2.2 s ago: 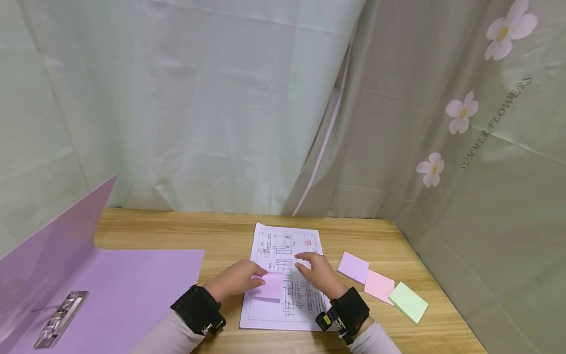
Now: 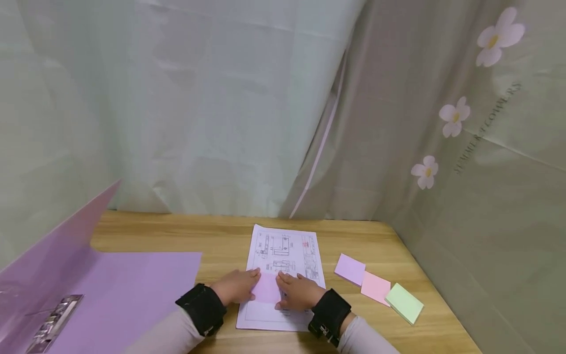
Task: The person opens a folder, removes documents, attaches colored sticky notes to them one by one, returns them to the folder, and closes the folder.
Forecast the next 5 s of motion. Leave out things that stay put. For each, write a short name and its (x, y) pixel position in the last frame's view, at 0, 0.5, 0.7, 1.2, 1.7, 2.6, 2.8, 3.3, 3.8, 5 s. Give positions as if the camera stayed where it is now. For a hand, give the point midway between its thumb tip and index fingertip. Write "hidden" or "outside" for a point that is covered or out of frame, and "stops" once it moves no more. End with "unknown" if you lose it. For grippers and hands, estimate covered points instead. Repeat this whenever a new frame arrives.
pink sticky note pad: (376, 288) (376, 288) (376, 288) (376, 288) (376, 288) (373, 285) (374, 286) (379, 286) (376, 283) (314, 271)
left hand: (248, 289) (245, 290) (245, 289) (245, 289) (250, 282) (251, 285) (252, 286) (252, 289) (252, 290) (275, 279)
right hand: (265, 295) (267, 295) (267, 295) (268, 293) (299, 282) (370, 296) (373, 297) (378, 299) (377, 286) (314, 273)

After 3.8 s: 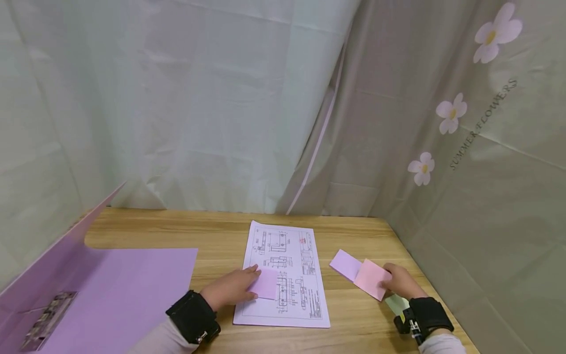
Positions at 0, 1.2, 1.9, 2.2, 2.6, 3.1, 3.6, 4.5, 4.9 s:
pink sticky note pad: (372, 279) (311, 268) (291, 273) (290, 274) (291, 274) (287, 284) (282, 286) (289, 289) (301, 286)
pink sticky note: hidden hidden hidden hidden hidden (287, 278) (282, 278) (271, 259) (266, 255)
left hand: (249, 287) (272, 275) (270, 279) (270, 280) (270, 276) (270, 275) (262, 270) (246, 260) (245, 259)
right hand: (373, 282) (311, 269) (290, 272) (290, 272) (290, 270) (288, 271) (282, 279) (293, 282) (303, 280)

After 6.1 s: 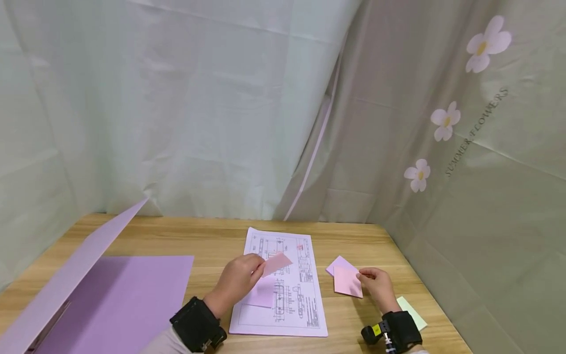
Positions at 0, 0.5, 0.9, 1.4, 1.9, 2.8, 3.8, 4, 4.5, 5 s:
pink sticky note: (277, 264) (283, 270) (289, 273) (293, 280) (295, 284) (294, 291) (294, 294) (294, 295) (293, 295) (287, 295)
left hand: (255, 268) (263, 273) (269, 277) (273, 280) (269, 273) (274, 291) (275, 301) stops
right hand: (350, 275) (322, 275) (303, 276) (297, 280) (299, 278) (292, 279) (291, 281) (291, 281) (291, 278) (282, 295)

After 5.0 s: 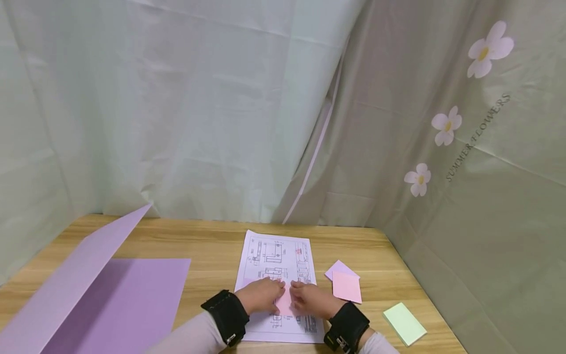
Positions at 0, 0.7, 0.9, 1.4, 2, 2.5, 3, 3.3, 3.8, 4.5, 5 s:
left hand: (272, 305) (271, 304) (271, 304) (269, 305) (268, 309) (267, 310) (270, 309) (270, 313) (270, 328) (270, 329) (263, 328)
right hand: (280, 299) (278, 299) (281, 300) (293, 301) unknown

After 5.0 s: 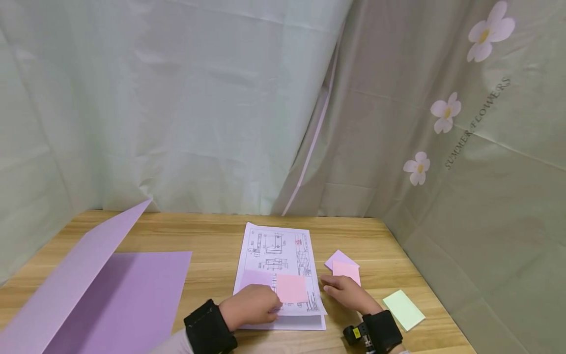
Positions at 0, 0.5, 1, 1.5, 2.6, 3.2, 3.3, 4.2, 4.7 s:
printed technical drawing sheet: (279, 269) (278, 258) (276, 241) (247, 231) (204, 239) (211, 240) stops
green sticky note pad: (404, 310) (404, 310) (404, 310) (404, 310) (404, 310) (404, 310) (404, 310) (404, 310) (394, 302)
left hand: (264, 318) (261, 296) (239, 263) (201, 250) (146, 267) (148, 269) (150, 269) (180, 256) (190, 254)
right hand: (312, 284) (315, 286) (316, 287) (317, 287) (320, 284) (321, 283) (322, 283) (360, 296) (380, 309)

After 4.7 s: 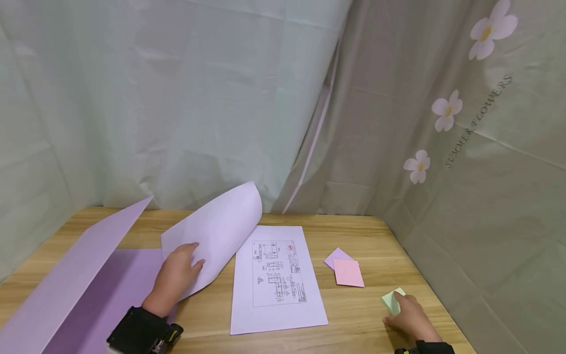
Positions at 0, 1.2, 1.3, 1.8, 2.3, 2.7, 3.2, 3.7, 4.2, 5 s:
green sticky note pad: (394, 302) (388, 306) (385, 304) (342, 286) (307, 285) (291, 289) (290, 292) (288, 292) (284, 302) (270, 304)
left hand: (189, 254) (209, 266) (210, 267) (221, 271) (254, 285) (272, 297) (272, 302) (268, 301) (269, 295) (262, 279)
right hand: (379, 308) (380, 308) (377, 305) (334, 286) (300, 286) (283, 293) (279, 295) (277, 294) (274, 293) (270, 293)

